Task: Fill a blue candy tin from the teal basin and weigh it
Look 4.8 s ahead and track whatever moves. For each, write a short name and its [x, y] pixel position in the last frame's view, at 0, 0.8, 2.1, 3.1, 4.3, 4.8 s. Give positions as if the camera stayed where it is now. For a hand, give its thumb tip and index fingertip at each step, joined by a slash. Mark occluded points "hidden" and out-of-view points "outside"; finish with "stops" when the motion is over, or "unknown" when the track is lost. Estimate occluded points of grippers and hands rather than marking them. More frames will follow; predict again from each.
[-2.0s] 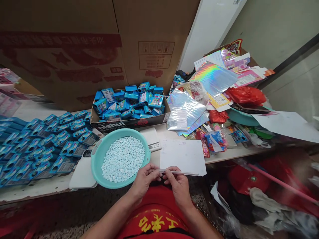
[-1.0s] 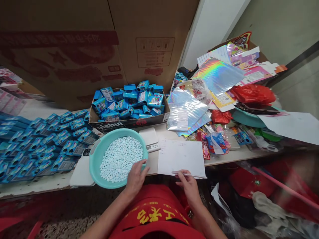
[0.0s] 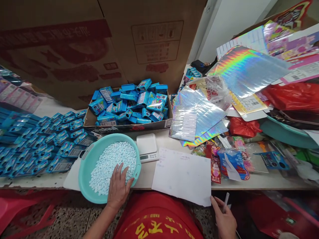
white pen: [226, 200] [225, 199] [220, 188] [171, 159] [176, 165] [187, 175]
white paper sheet with handwriting: [182, 176] [186, 176] [186, 169] [185, 166] stops
right hand: [212, 195]/[213, 198] [212, 192]/[212, 191] [212, 183]/[213, 181] [170, 162]/[170, 157] [174, 165]/[175, 163] [182, 167]/[176, 172]

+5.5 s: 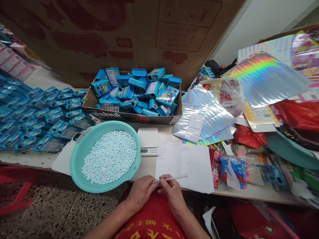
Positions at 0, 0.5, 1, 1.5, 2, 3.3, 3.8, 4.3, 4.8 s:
white pen: [171, 179] [174, 176] [177, 177] [198, 176] [181, 160] [176, 163] stops
left hand: [157, 182]/[156, 188] [153, 182]/[153, 179] [156, 182]/[157, 176] [151, 177]/[151, 182] [157, 173]/[156, 174] stops
right hand: [161, 179]/[160, 179] [169, 175]/[168, 176] [170, 177]/[170, 176] [187, 171]/[187, 173] [172, 153]/[173, 153] [168, 154]/[167, 155] stops

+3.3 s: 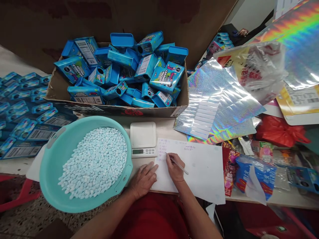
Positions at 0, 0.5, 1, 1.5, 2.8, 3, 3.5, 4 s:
white pen: [178, 165] [177, 164] [177, 164] [177, 164] [177, 164] [176, 164] [190, 159] [210, 217]
left hand: [154, 178]/[155, 177] [154, 177]/[154, 177] [154, 177]/[155, 177] [155, 177]/[154, 177] [154, 177]/[154, 177] [154, 176]/[154, 176] [154, 176]/[154, 176] [157, 190]/[160, 187]
right hand: [168, 155]/[166, 155] [168, 155]/[166, 155] [168, 155]/[166, 155] [168, 154]/[167, 155] [169, 155]/[167, 155] [169, 154]/[168, 155] [177, 153]/[176, 156] [186, 203]/[185, 194]

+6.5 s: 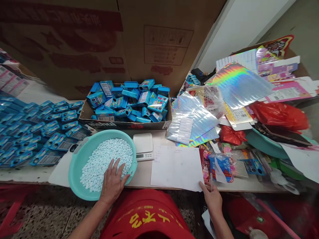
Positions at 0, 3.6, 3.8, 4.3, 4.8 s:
white paper sheet with handwriting: [177, 167] [239, 118] stops
right hand: [201, 182]/[203, 183] [212, 137]/[214, 138] [215, 133]/[218, 133] [196, 149]/[175, 142] [159, 163]/[156, 164]

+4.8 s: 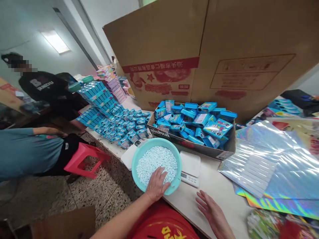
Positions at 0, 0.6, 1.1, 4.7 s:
left hand: [167, 182]/[167, 173] [157, 176]/[160, 171] [147, 170]/[148, 164] unknown
right hand: [206, 192]/[200, 191] [181, 182]/[180, 185] [197, 184]/[201, 189] unknown

